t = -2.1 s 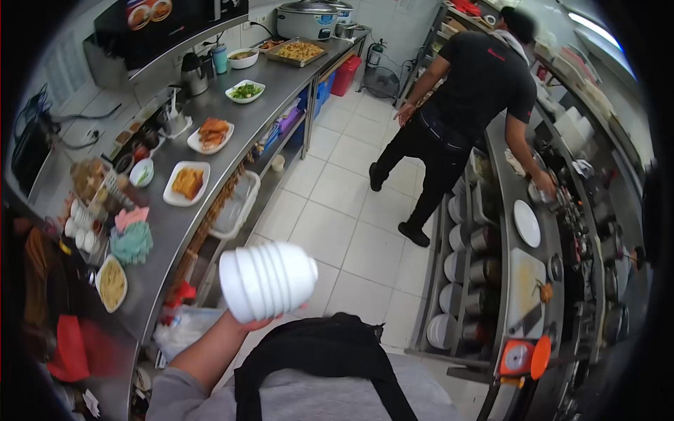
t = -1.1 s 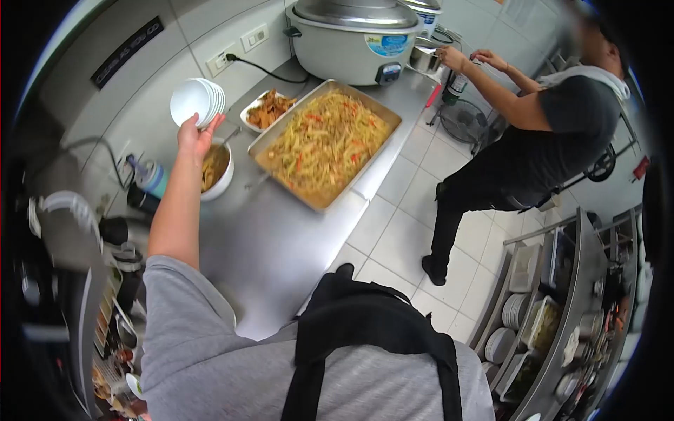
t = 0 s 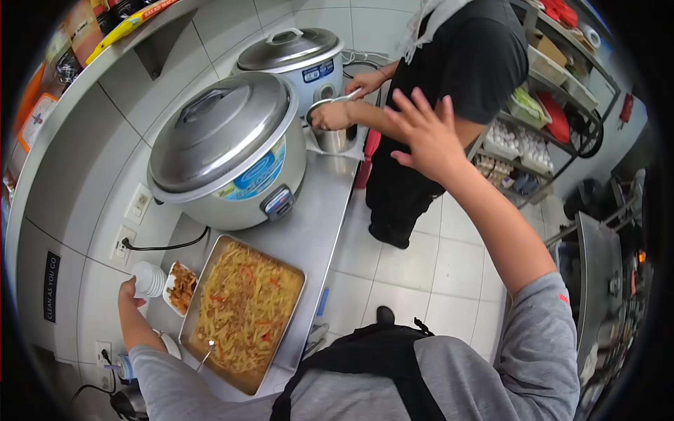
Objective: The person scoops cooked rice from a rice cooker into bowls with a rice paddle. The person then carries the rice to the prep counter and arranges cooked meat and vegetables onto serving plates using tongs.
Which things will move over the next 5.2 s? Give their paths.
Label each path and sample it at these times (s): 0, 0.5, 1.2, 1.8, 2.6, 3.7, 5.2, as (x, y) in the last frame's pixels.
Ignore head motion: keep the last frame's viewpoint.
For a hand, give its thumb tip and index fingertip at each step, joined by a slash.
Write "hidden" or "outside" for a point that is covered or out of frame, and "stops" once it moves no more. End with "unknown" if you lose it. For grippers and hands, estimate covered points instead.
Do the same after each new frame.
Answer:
white rice paddle: hidden (331, 114) (330, 64) (285, 46) (224, 29) (297, 58) (300, 55)
steel rice cooker lid with white handle: (288, 49) (288, 49) (288, 49) (284, 45) (229, 106) stops
small metal rice cup: hidden hidden (330, 119) (331, 107) (339, 95) (336, 93) (290, 44)
left hand: (135, 274)/(134, 282) (259, 216)/(266, 209) (320, 122)/(314, 123) (336, 107)/(331, 102) (343, 102)/(339, 95) (341, 98)/(331, 88) (287, 39)/(278, 49)
right hand: (399, 155)/(392, 116) (354, 95)/(353, 95) (340, 44)/(334, 46) (279, 25)/(274, 22) (243, 31)/(236, 31) (301, 54)/(300, 54) (303, 48)/(308, 46)

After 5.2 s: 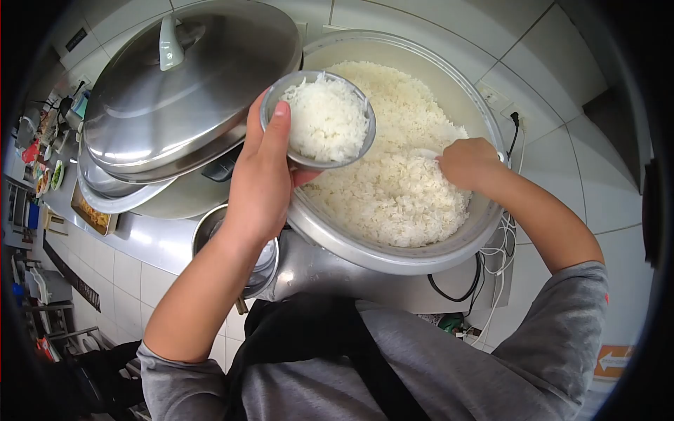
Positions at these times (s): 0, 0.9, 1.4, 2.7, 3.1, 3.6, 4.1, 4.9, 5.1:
white rice paddle: (425, 155) (410, 84) (411, 154) (389, 111) (434, 73) (440, 81) (392, 99) (443, 131) (442, 92)
small metal rice cup: (318, 119) (394, 104) (361, 97) (370, 109) (364, 115) (371, 87) (383, 107) (384, 106) (396, 113)
left hand: (282, 101)/(293, 91) (376, 62)/(375, 69) (340, 70)/(332, 63) (340, 78)/(336, 66) (338, 88)/(340, 69) (339, 67)/(341, 47) (364, 79)/(355, 53) (362, 77)/(358, 52) (367, 81)/(366, 54)
right hand: (442, 159)/(459, 168) (459, 142)/(442, 104) (438, 160)/(445, 166) (415, 149)/(431, 157) (453, 109)/(450, 136) (465, 116)/(462, 141) (424, 122)/(428, 158) (460, 152)/(477, 151) (458, 130)/(463, 146)

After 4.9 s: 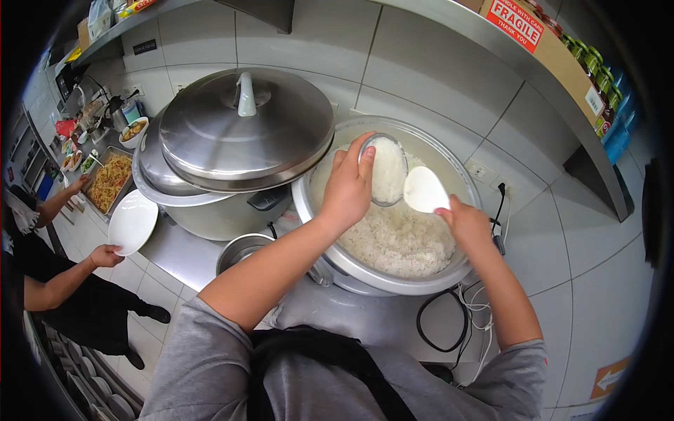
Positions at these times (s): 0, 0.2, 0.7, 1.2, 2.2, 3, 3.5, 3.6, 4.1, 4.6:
white rice paddle: (425, 192) (423, 162) (425, 196) (434, 196) (407, 226) (407, 188) (405, 159) (406, 162) (390, 220) (405, 225)
small metal rice cup: (383, 169) (390, 174) (325, 167) (177, 264) (187, 251) (187, 251) (187, 251) (187, 251) (187, 251) hidden
small metal rice cup: hidden hidden hidden (268, 274) (265, 269) (252, 266) (376, 183) (383, 180) (357, 160) (360, 169)
left hand: (371, 150)/(371, 134) (374, 152)/(375, 136) (254, 157)/(286, 136) (158, 258)/(165, 254) (244, 279)/(254, 255) (241, 272)/(247, 263) (359, 161)/(367, 158) (359, 156)/(368, 160) (337, 134)/(343, 138) (354, 146)/(356, 143)
right hand: (437, 205)/(451, 206) (433, 187)/(439, 201) (442, 208)/(452, 196) (453, 211)/(448, 208) (414, 229)/(432, 237) (424, 232)/(438, 244) (435, 173)/(436, 174) (433, 175)/(432, 172) (396, 223)/(406, 235) (421, 225)/(426, 235)

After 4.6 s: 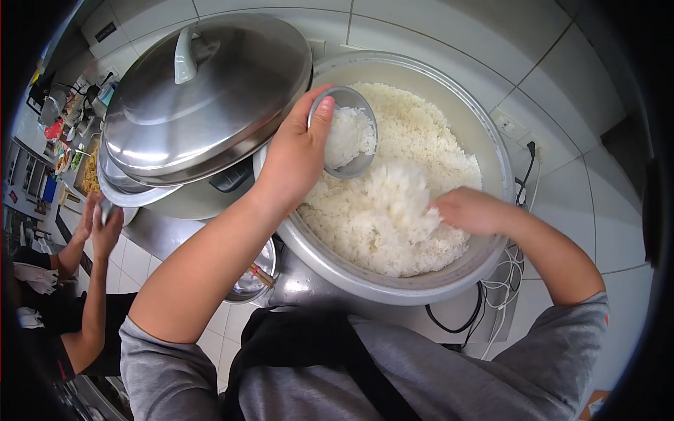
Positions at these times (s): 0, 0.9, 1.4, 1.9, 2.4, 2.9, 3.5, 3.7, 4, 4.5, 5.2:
white rice paddle: (413, 200) (390, 180) (404, 213) (393, 123) (375, 158) (373, 154) (417, 152) (365, 158) (407, 158) (364, 144) (390, 184)
small metal rice cup: (342, 132) (353, 128) (339, 105) (382, 143) (364, 153) (358, 165) (360, 151) (349, 155) (345, 130) (342, 139) (339, 129)
left hand: (327, 98)/(336, 92) (317, 87)/(327, 91) (315, 69)/(320, 54) (347, 93)/(369, 104) (341, 119)/(346, 110) (345, 132)/(345, 116) (331, 124)/(340, 103) (327, 124)/(333, 106) (313, 117)/(315, 93) (314, 117)/(322, 96) (290, 106)/(315, 92)
right hand: (435, 204)/(441, 213) (413, 183)/(425, 189) (421, 215)/(430, 220) (441, 172)/(435, 134) (388, 190)/(410, 196) (377, 181)/(402, 199) (430, 172)/(428, 209) (378, 177)/(400, 199) (415, 163)/(413, 201) (371, 185)/(404, 187) (415, 204)/(440, 200)

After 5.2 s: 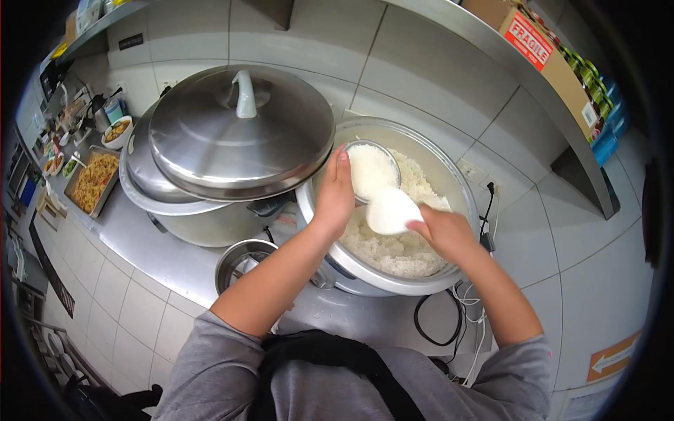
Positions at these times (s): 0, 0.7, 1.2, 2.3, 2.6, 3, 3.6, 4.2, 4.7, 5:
small white bowl: hidden hidden hidden hidden hidden hidden hidden (133, 87) (101, 229) (136, 291)
white rice paddle: (394, 212) (237, 263) (233, 256) (255, 298) (260, 307) (255, 271) (213, 272) (238, 288) (245, 300) (259, 302)
small metal rice cup: (370, 172) (108, 234) (158, 274) hidden hidden hidden hidden hidden hidden hidden
left hand: (343, 153)/(351, 146) (80, 239)/(102, 220) (142, 269)/(149, 263) unknown
right hand: (413, 222)/(427, 221) (269, 267)/(261, 251) (258, 269)/(251, 255) (238, 225)/(240, 215) (255, 287)/(266, 276) (262, 286)/(270, 273) (236, 285)/(237, 282) (254, 296)/(265, 297) (265, 297)/(266, 288) (272, 291)/(269, 279)

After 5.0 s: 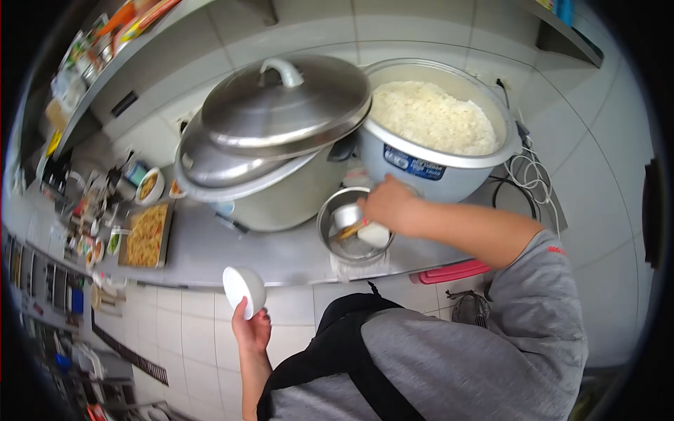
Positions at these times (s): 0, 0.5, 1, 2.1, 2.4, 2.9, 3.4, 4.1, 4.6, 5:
small white bowl: (243, 292) (294, 407) (347, 267) (426, 94) (416, 82) (401, 91) (408, 85) (428, 83) (415, 80) (414, 84)
white rice paddle: (374, 234) (378, 248) (426, 89) (439, 71) (430, 80) (418, 111) (444, 124) (442, 51) (428, 126) (449, 111)
left hand: (242, 297)/(249, 292) (291, 411)/(295, 401) (334, 267)/(340, 252) (411, 71)/(405, 81) (398, 69)/(400, 77) (385, 85)/(372, 83) (396, 76)/(380, 74) (406, 74)/(411, 81) (396, 64)/(394, 71) (397, 69)/(393, 71)
right hand: (381, 216)/(374, 208) (415, 214)/(407, 212) (440, 92)/(440, 89) (462, 69)/(466, 69) (445, 76)/(447, 75) (428, 113)/(433, 111) (447, 125)/(452, 123) (470, 71)/(458, 63) (445, 125)/(452, 128) (462, 103)/(468, 114)

